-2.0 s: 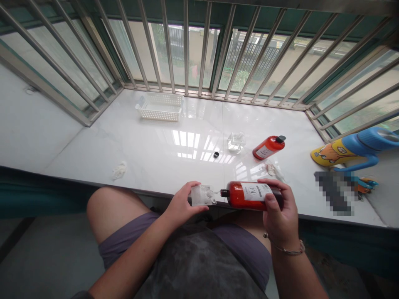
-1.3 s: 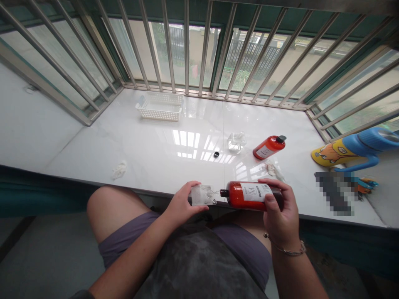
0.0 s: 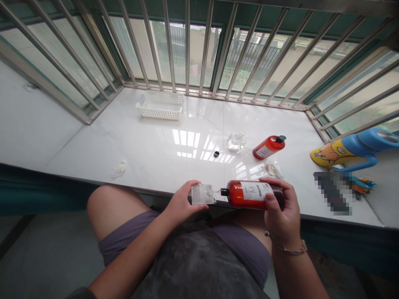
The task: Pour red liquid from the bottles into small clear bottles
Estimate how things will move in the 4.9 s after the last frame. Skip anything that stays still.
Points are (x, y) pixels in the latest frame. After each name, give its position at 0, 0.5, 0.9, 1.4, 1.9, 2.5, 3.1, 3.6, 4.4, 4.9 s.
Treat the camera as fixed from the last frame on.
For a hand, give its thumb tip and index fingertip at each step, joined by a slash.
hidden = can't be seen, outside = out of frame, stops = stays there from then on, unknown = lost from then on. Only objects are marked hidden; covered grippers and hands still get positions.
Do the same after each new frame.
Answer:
right hand: (265, 192)/(267, 182) (264, 193)/(266, 182) (264, 194)/(266, 182) (264, 194)/(267, 183) (263, 195)/(266, 183) (261, 195)/(266, 183) (260, 195)/(265, 183) (260, 196)/(265, 182) (257, 196)/(263, 182) (254, 195)/(261, 181)

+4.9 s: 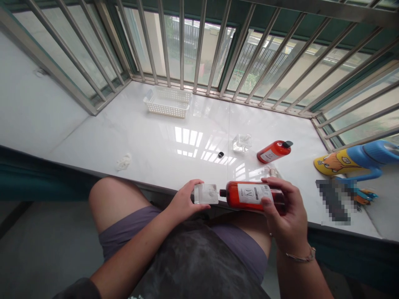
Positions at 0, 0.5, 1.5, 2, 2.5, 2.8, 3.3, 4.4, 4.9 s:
red bottle with white label: (252, 195) (251, 195) (250, 195) (250, 195) (248, 194) (247, 194) (246, 193) (242, 193) (255, 198)
right hand: (261, 197)/(268, 183) (260, 197)/(267, 182) (257, 197)/(265, 180) (256, 198)/(265, 179) (254, 197)/(262, 178) (253, 196)/(261, 178) (251, 195)/(258, 177) (252, 191)/(255, 181) (270, 192)/(257, 187)

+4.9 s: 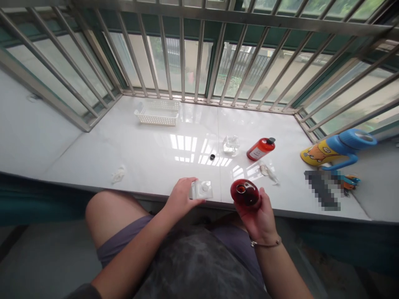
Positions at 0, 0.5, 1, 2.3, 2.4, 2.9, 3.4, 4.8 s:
red bottle with white label: (246, 195) (232, 214) (210, 224) (179, 185) (181, 185) (182, 185) (182, 184) (181, 180)
small clear square bottle: (201, 190) (206, 183) stops
white pump dispenser top: (270, 174) (270, 174) (270, 174) (270, 174) (270, 173) (269, 176) (238, 182) (217, 181)
left hand: (203, 201)/(198, 181) (206, 194)/(201, 169) (222, 245)/(216, 202) (188, 192)/(177, 177) (189, 192)/(178, 177) (189, 192)/(179, 177) (190, 192)/(180, 177) (191, 187)/(178, 173)
right hand: (258, 188)/(247, 185) (236, 199)/(224, 198) (218, 200)/(203, 206) (266, 169)/(273, 163) (268, 173)/(276, 167) (264, 176)/(270, 174) (231, 184)/(240, 173) (209, 188)/(221, 169)

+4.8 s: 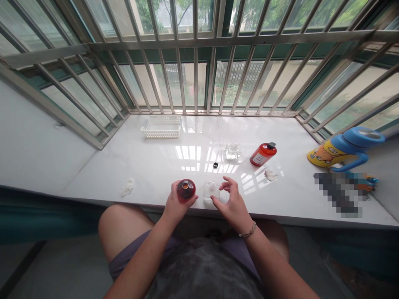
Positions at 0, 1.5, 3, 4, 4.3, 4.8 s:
small clear square bottle: (211, 192) (211, 192) (211, 193) (211, 194) (211, 194) (224, 184)
white pump dispenser top: (221, 189) (218, 186) (215, 187) (215, 186) (215, 186) (230, 176)
left hand: (195, 196)/(182, 183) (197, 210)/(197, 200) (207, 217)/(216, 201) (212, 220)/(216, 201) (214, 221)/(216, 201) (212, 235)/(214, 218)
right hand: (213, 196)/(223, 177) (214, 197)/(221, 181) (213, 191)/(218, 179) (211, 187)/(218, 189) (211, 187)/(218, 189) (227, 177)/(235, 177)

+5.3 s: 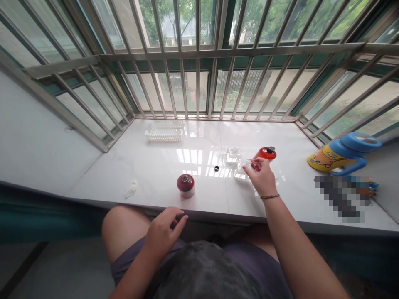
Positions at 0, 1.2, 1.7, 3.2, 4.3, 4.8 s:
red bottle with white label: (186, 185) (203, 188) (212, 192) (212, 195) stops
small black bottle cap: (216, 169) (215, 183) (221, 187) (222, 193) (218, 192) (222, 196)
left hand: (184, 217)/(184, 216) (210, 193)/(207, 175) (216, 195)/(217, 180) (218, 201)/(222, 188) (215, 200)/(218, 186) (218, 204)/(222, 190)
right hand: (243, 167)/(255, 163) (216, 188)/(218, 180) (224, 193)/(223, 184) (223, 198)/(223, 178) (224, 201)/(219, 186) (226, 202)/(219, 192)

